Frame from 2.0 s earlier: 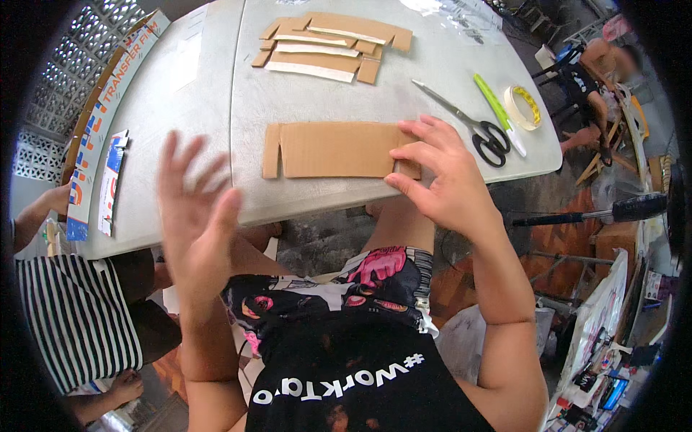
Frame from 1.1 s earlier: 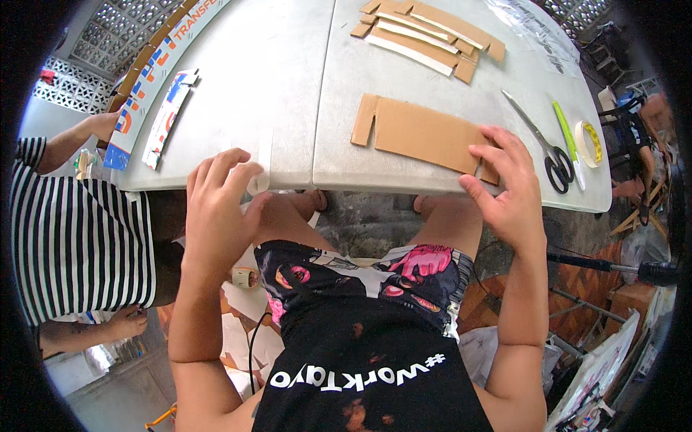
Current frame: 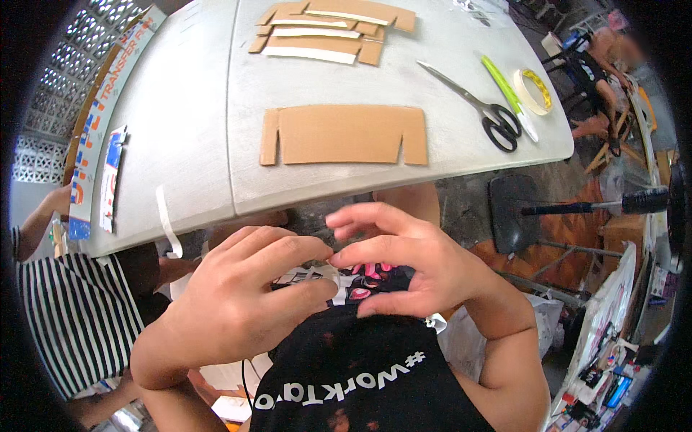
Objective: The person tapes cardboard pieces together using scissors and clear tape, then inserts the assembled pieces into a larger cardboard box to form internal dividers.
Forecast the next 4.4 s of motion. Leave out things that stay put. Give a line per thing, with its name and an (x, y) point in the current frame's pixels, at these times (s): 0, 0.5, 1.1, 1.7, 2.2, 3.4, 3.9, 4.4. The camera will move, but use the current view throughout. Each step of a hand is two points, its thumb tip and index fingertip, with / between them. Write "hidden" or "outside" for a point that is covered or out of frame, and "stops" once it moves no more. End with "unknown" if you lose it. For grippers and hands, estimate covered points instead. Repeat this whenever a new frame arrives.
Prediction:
strip of masking tape: (319, 270) (347, 221) (347, 188) (343, 176) stops
left hand: (316, 306)/(312, 290) (281, 238)/(289, 222) (278, 207)/(277, 191) (279, 200)/(285, 188) (276, 199)/(279, 176) (275, 187)/(279, 172) stops
right hand: (364, 315)/(337, 273) (420, 221)/(413, 213) (418, 186)/(418, 172) (421, 191)/(422, 174) (424, 208)/(416, 185) (415, 198)/(414, 183) (422, 205)/(413, 180) (420, 206)/(412, 181)

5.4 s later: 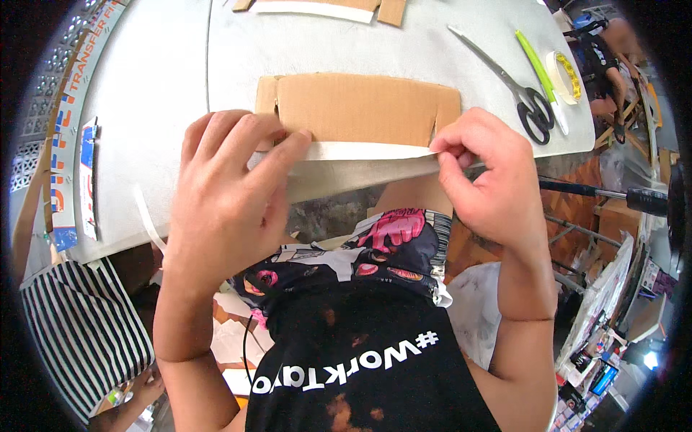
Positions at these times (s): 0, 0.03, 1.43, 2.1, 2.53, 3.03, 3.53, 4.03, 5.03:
slotted brown cardboard piece: (358, 110) (359, 110) (370, 102) (305, 72) (321, 86) (325, 95) (319, 100) (323, 121) (333, 121)
strip of masking tape: (362, 151) (363, 150) (383, 142) (318, 126) (322, 140) (325, 149) (316, 143) (336, 155) (343, 151)
black-handled scissors: (515, 90) (515, 90) (508, 78) (524, 159) (412, 196) (405, 195) (515, 142) (523, 110) (523, 110)
left hand: (265, 180)/(303, 139) (269, 180)/(308, 137) (372, 130)/(379, 78) (314, 89)/(273, 61) (326, 103)/(292, 68) (335, 113)/(303, 80) (329, 107)/(305, 72) (331, 196)/(341, 145) (315, 164)/(309, 152)
right hand: (450, 155)/(442, 147) (450, 155)/(442, 147) (529, 115)/(524, 97) (500, 213)/(515, 173) (399, 258)/(407, 201) (398, 246)/(404, 197) (516, 184)/(523, 152) (420, 170)/(419, 128) (377, 147)/(387, 142)

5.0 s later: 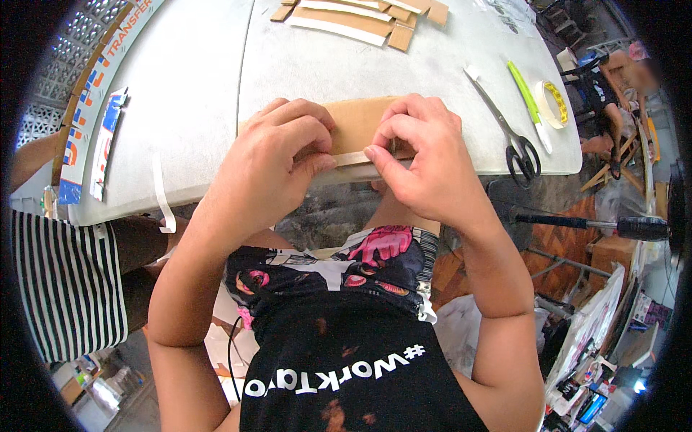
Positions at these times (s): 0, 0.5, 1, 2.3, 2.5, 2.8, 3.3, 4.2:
slotted brown cardboard piece: (341, 130) (331, 133) (328, 135) (267, 69) (192, 60) (166, 59) stops
slotted brown cardboard piece with printed back: (108, 140) (108, 140) (108, 140) (108, 140) (108, 140) (109, 137) (111, 173) (346, 108)
strip of masking tape: (346, 159) (326, 162) (323, 162) (253, 86) (182, 75) (158, 75) stops
left hand: (321, 161)/(317, 149) (285, 160)/(297, 137) (258, 199)/(254, 169) (152, 188)/(148, 173) (123, 196)/(117, 187) (115, 169)/(94, 162) (159, 214)/(148, 125) (150, 205)/(167, 211)
right hand: (376, 153)/(385, 149) (379, 148)/(389, 146) (381, 147)/(394, 145) (289, 98)/(305, 66) (202, 72)/(217, 37) (285, 148)/(276, 123) (362, 183)/(364, 144) (384, 148)/(384, 117)

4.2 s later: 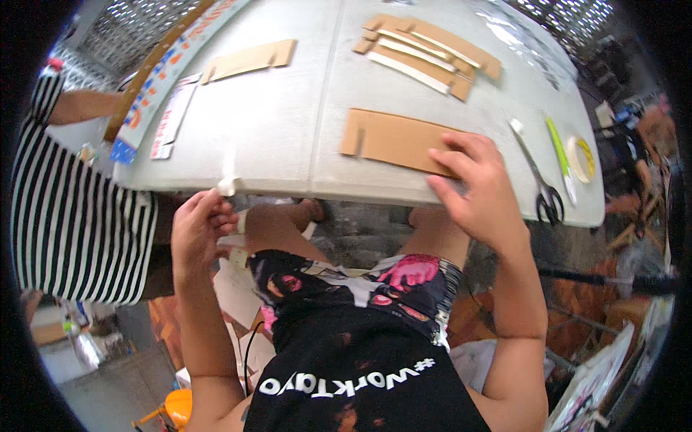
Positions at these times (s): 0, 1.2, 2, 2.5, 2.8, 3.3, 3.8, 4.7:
strip of masking tape: (228, 178) (406, 208) (408, 180) (407, 189) (406, 190) (408, 191) (407, 190) (400, 192)
left hand: (209, 187)/(223, 197) (350, 198)/(358, 194) (351, 155)/(343, 152) (342, 167)/(338, 158) (339, 165)/(337, 155) (345, 161)/(342, 155) (347, 161)/(343, 153) (406, 213)/(432, 189)
right hand: (434, 181)/(438, 155) (450, 217)/(452, 208) (466, 181)/(474, 187) (466, 192)/(476, 197) (466, 194)/(476, 198) (467, 194)/(475, 199) (467, 193)/(476, 198) (463, 195)/(470, 196)

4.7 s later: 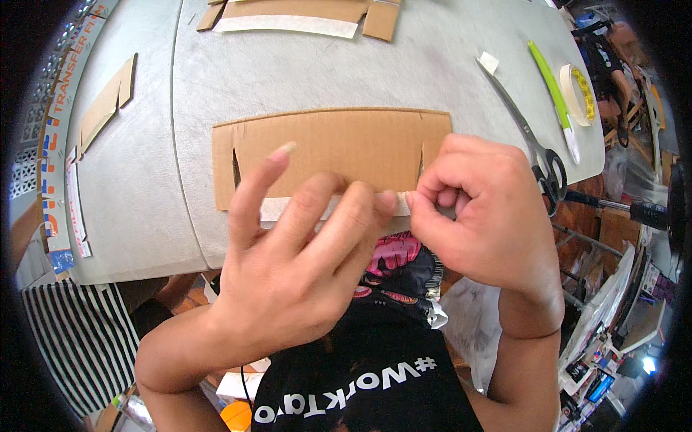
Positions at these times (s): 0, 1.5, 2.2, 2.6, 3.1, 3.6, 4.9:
slotted brown cardboard piece with printed back: (330, 157) (354, 155) (326, 111) (291, 127) (299, 154) (290, 144) (287, 212)
strip of masking tape: (330, 207) (353, 183) (329, 157) (307, 173) (304, 199) (295, 173) (309, 219)
black-handled scissors: (530, 140) (529, 137) (543, 157) (436, 245) (419, 231) (448, 228) (521, 117)
left hand: (342, 253)/(373, 203) (308, 197)/(342, 156) (330, 100)/(285, 60) (291, 109)/(239, 73) (298, 143)/(254, 99) (303, 122)/(266, 92) (284, 249)/(280, 239)
right hand: (422, 199)/(434, 198) (529, 167)/(530, 152) (540, 200)/(555, 162) (416, 283)/(442, 235) (413, 272)/(430, 230) (465, 253)/(470, 222) (341, 252)/(347, 220)

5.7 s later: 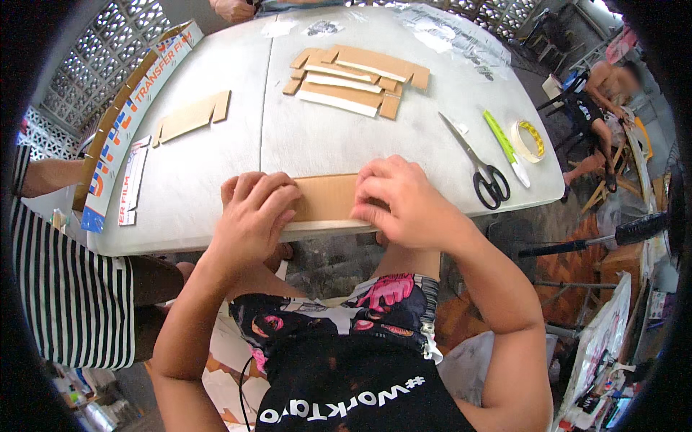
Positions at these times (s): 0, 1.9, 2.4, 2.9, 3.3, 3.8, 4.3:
slotted brown cardboard piece with printed back: (322, 200) (269, 153) stops
strip of masking tape: (322, 225) (267, 174) stops
black-handled scissors: (476, 162) (476, 162) (473, 164) (531, 237) (526, 266) (501, 283) (558, 363)
roll of masking tape: (527, 140) (527, 140) (527, 140) (527, 140) (527, 140) (527, 140) (509, 123)
left hand: (285, 213)/(291, 190) (158, 187)/(143, 177) (254, 157)/(258, 132) (461, 130)/(462, 123) (498, 259)/(494, 269) (486, 295)/(482, 295) (501, 126)/(502, 119)
right hand: (356, 226)/(365, 206) (435, 177)/(441, 168) (489, 195)/(491, 174) (517, 268)/(537, 242) (520, 283)/(536, 259) (510, 304)/(520, 285) (544, 375)/(556, 371)

